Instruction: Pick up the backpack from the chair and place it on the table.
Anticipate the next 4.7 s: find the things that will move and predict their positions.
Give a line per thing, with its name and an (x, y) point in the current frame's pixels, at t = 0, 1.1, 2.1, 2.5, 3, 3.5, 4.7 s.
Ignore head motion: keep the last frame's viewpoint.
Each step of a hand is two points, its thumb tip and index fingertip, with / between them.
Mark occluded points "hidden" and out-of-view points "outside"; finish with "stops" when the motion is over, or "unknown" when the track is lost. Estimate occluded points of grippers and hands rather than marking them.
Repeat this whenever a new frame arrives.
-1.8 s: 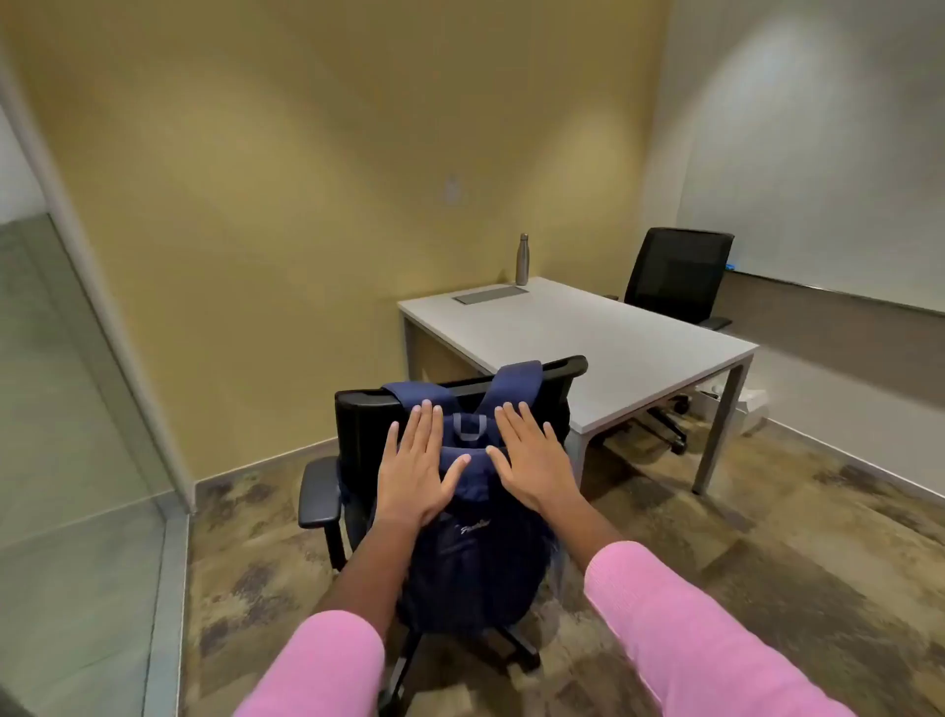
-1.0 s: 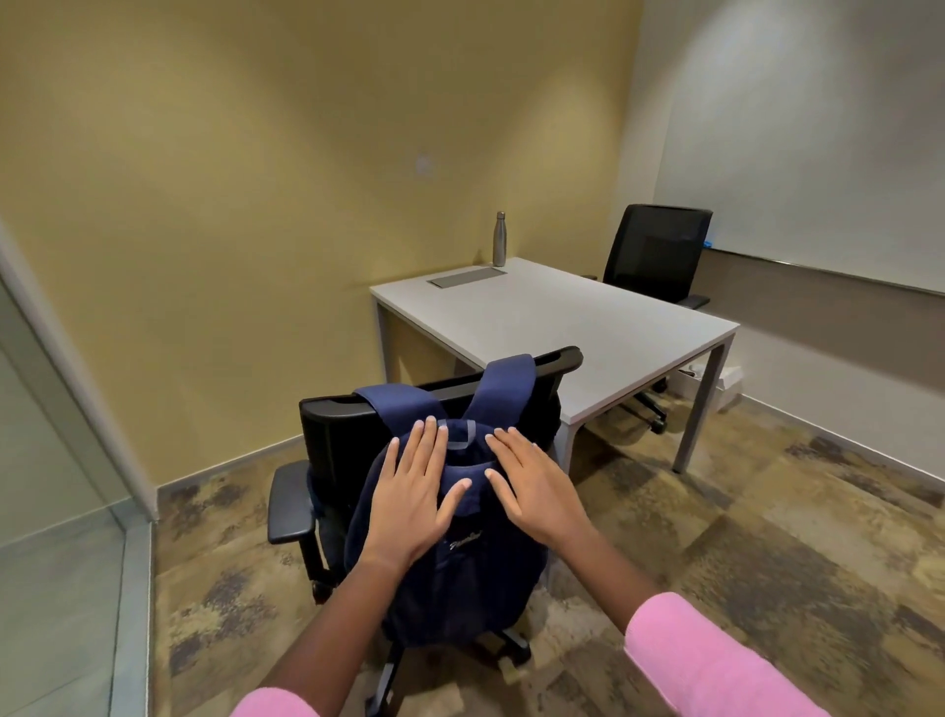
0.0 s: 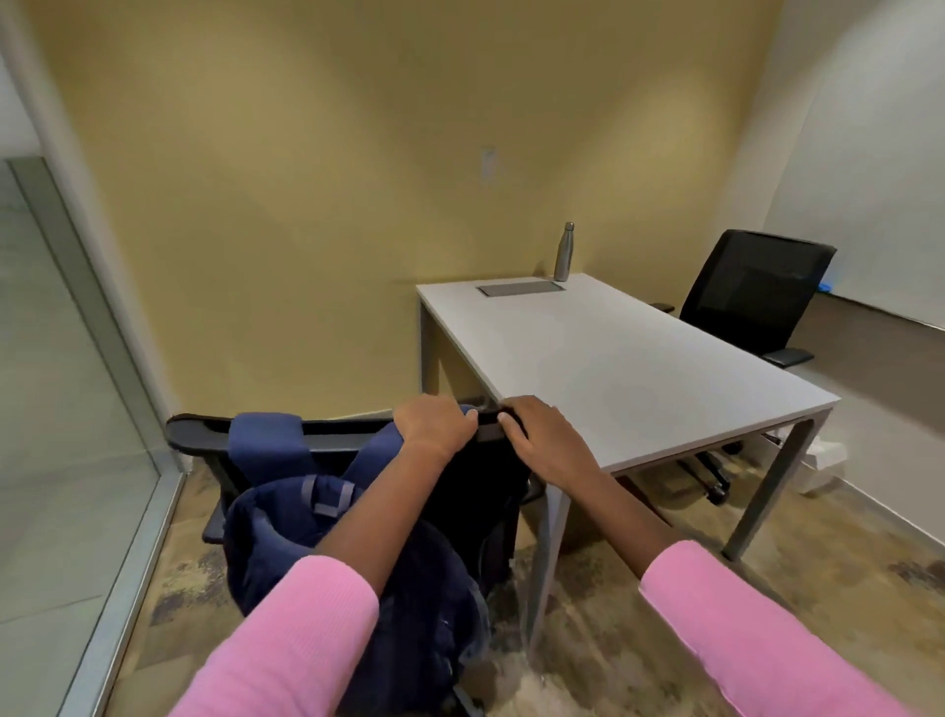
navy blue backpack: (369, 591) (376, 572) (386, 569) (374, 599) (333, 635) (307, 642) (320, 626)
black office chair: (391, 547) (420, 540) (409, 543) (409, 549) (392, 533) stops
left hand: (470, 406)/(442, 413) (487, 404)/(465, 376) (540, 428)/(522, 383) (533, 468)/(533, 391) (400, 548)/(412, 470) (216, 639)/(240, 614) (311, 443)/(331, 421)
right hand: (502, 414)/(497, 411) (478, 383)/(484, 402) (519, 440)/(525, 396) (515, 482)/(520, 419) (524, 499)/(510, 451) (482, 530)/(480, 470) (381, 558)/(397, 550)

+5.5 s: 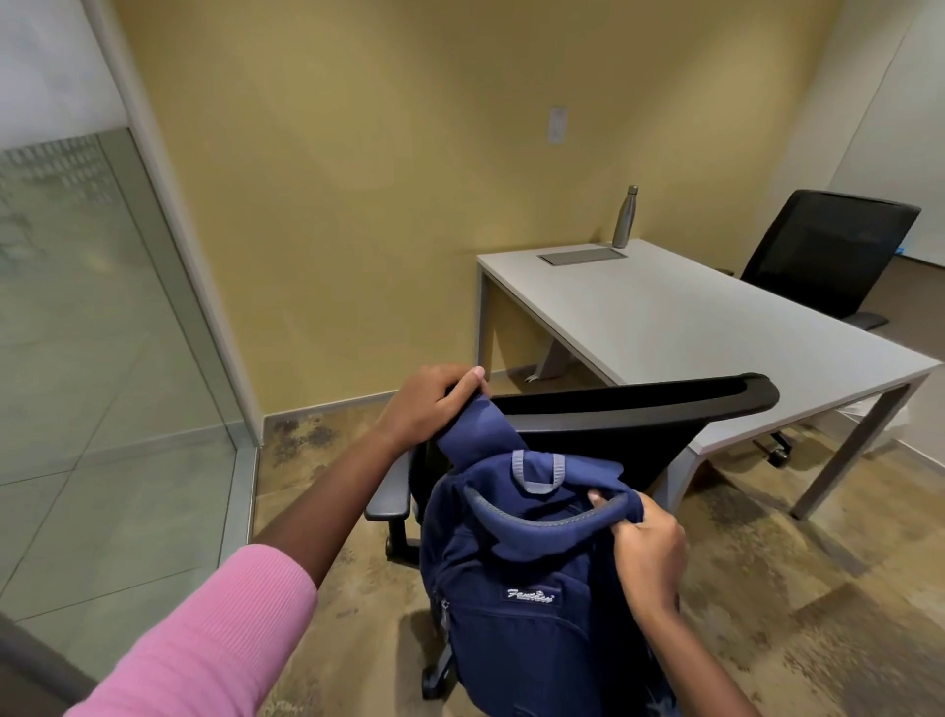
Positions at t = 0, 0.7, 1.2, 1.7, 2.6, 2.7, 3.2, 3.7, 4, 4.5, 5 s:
navy blue backpack: (532, 599) (358, 575) (239, 528) (229, 437) (276, 322) (277, 315) (303, 273) (362, 237) (398, 213) (454, 190) (504, 185)
left hand: (479, 369)/(486, 400) (258, 431)/(295, 428) (145, 430)/(151, 434) (132, 320)/(139, 333) (210, 234)/(214, 239) (217, 232)/(219, 241) (253, 208)/(260, 221) (325, 175)/(330, 186) (366, 156)/(372, 166) (426, 137)/(432, 147) (470, 143)/(472, 151)
right hand: (609, 504)/(602, 499) (426, 445)/(430, 450) (315, 405)/(310, 398) (327, 333)/(315, 323) (325, 313)/(354, 315) (322, 299)/(349, 304) (348, 260)/(374, 259) (403, 216)/(420, 216) (435, 191)/(447, 191) (491, 163)/(504, 163) (533, 155)/(543, 156)

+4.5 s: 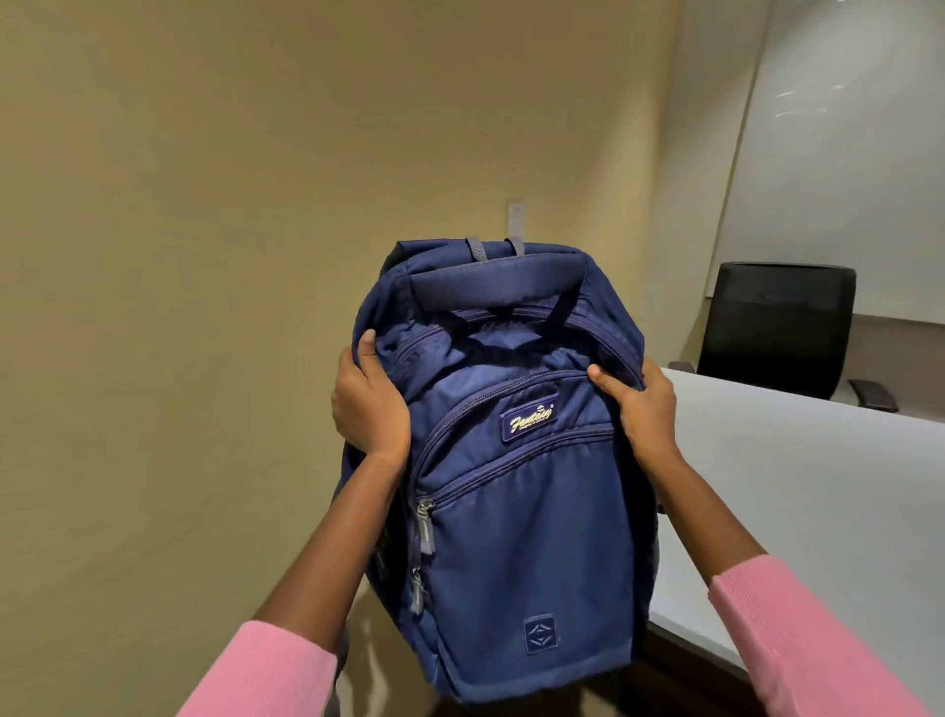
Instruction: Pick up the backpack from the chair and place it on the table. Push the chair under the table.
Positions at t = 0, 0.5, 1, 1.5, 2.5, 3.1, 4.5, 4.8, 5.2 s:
navy blue backpack: (505, 473) (526, 380) (510, 380) (509, 386) (495, 383) (489, 381) (498, 385) stops
left hand: (355, 332)/(366, 352) (428, 302)/(424, 314) (437, 314)/(441, 325) (437, 328)/(434, 334) (561, 511)/(523, 463) (549, 474)/(519, 430) outside/(533, 685) outside outside
right hand: (587, 365)/(604, 353) (557, 297)/(566, 293) (530, 305)/(535, 301) (531, 317)/(538, 318) (566, 442)/(590, 450) (556, 431)/(575, 432) outside/(627, 681) outside outside

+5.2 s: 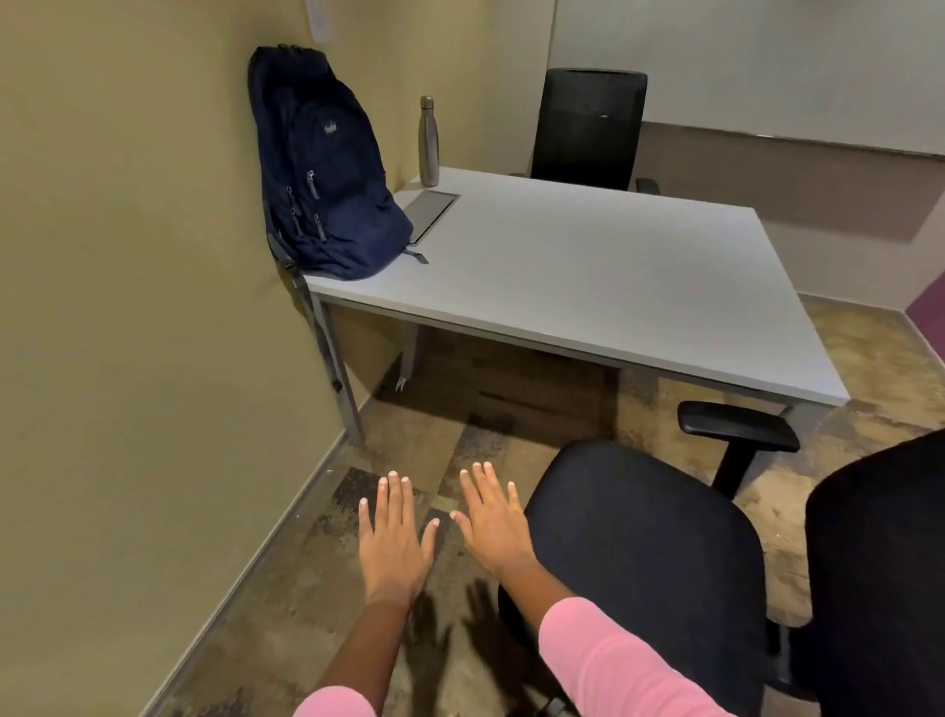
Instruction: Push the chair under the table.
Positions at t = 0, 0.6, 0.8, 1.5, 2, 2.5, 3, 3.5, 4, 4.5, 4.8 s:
black office chair: (731, 591) (731, 591) (731, 591) (731, 591) (731, 591) (731, 591) outside outside outside outside outside
right hand: (454, 510)/(464, 467) (555, 611)/(543, 551) (597, 661)/(575, 594) outside outside outside outside outside outside outside outside

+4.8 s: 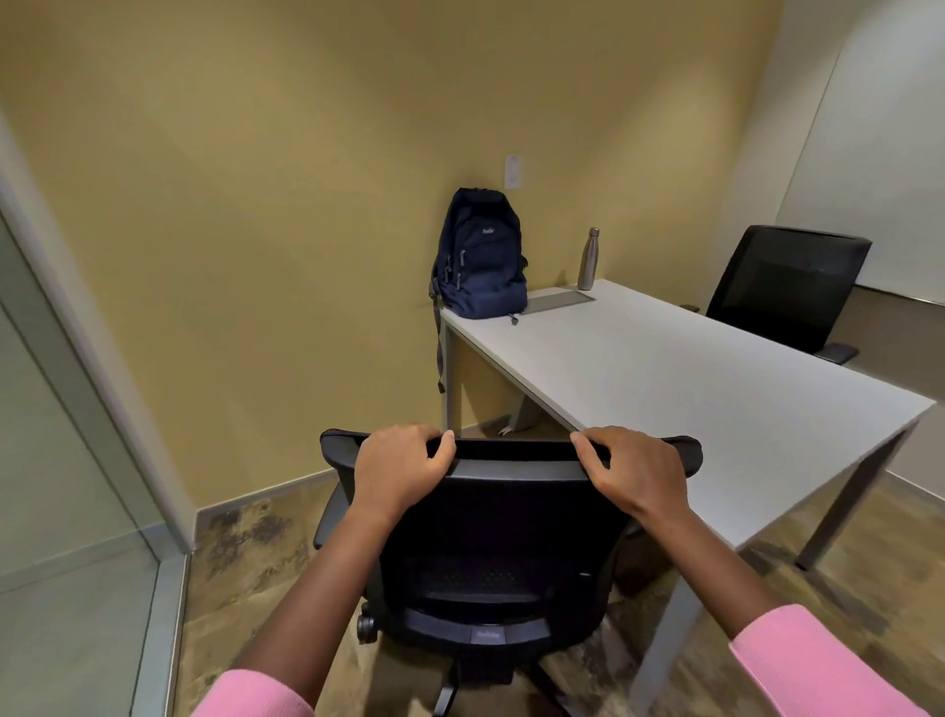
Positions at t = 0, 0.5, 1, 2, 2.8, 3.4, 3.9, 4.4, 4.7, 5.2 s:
black office chair: (495, 554) (475, 494) (467, 462) (434, 454) (424, 451) (419, 435) (434, 427) (473, 412) (495, 409) (511, 402)
left hand: (449, 428)/(441, 442) (408, 360)/(404, 376) (404, 328)/(399, 343) (345, 307)/(354, 316) (327, 294)/(346, 301) (317, 274)/(343, 288) (344, 271)/(357, 287) (403, 268)/(396, 281) (430, 265)/(426, 280) (453, 263)/(443, 275)
right hand: (574, 431)/(568, 433) (502, 372)/(508, 380) (477, 341)/(496, 348) (387, 325)/(421, 347) (356, 316)/(387, 342) (346, 293)/(367, 314) (369, 284)/(380, 311) (432, 283)/(425, 303) (465, 281)/(460, 299) (491, 278)/(487, 297)

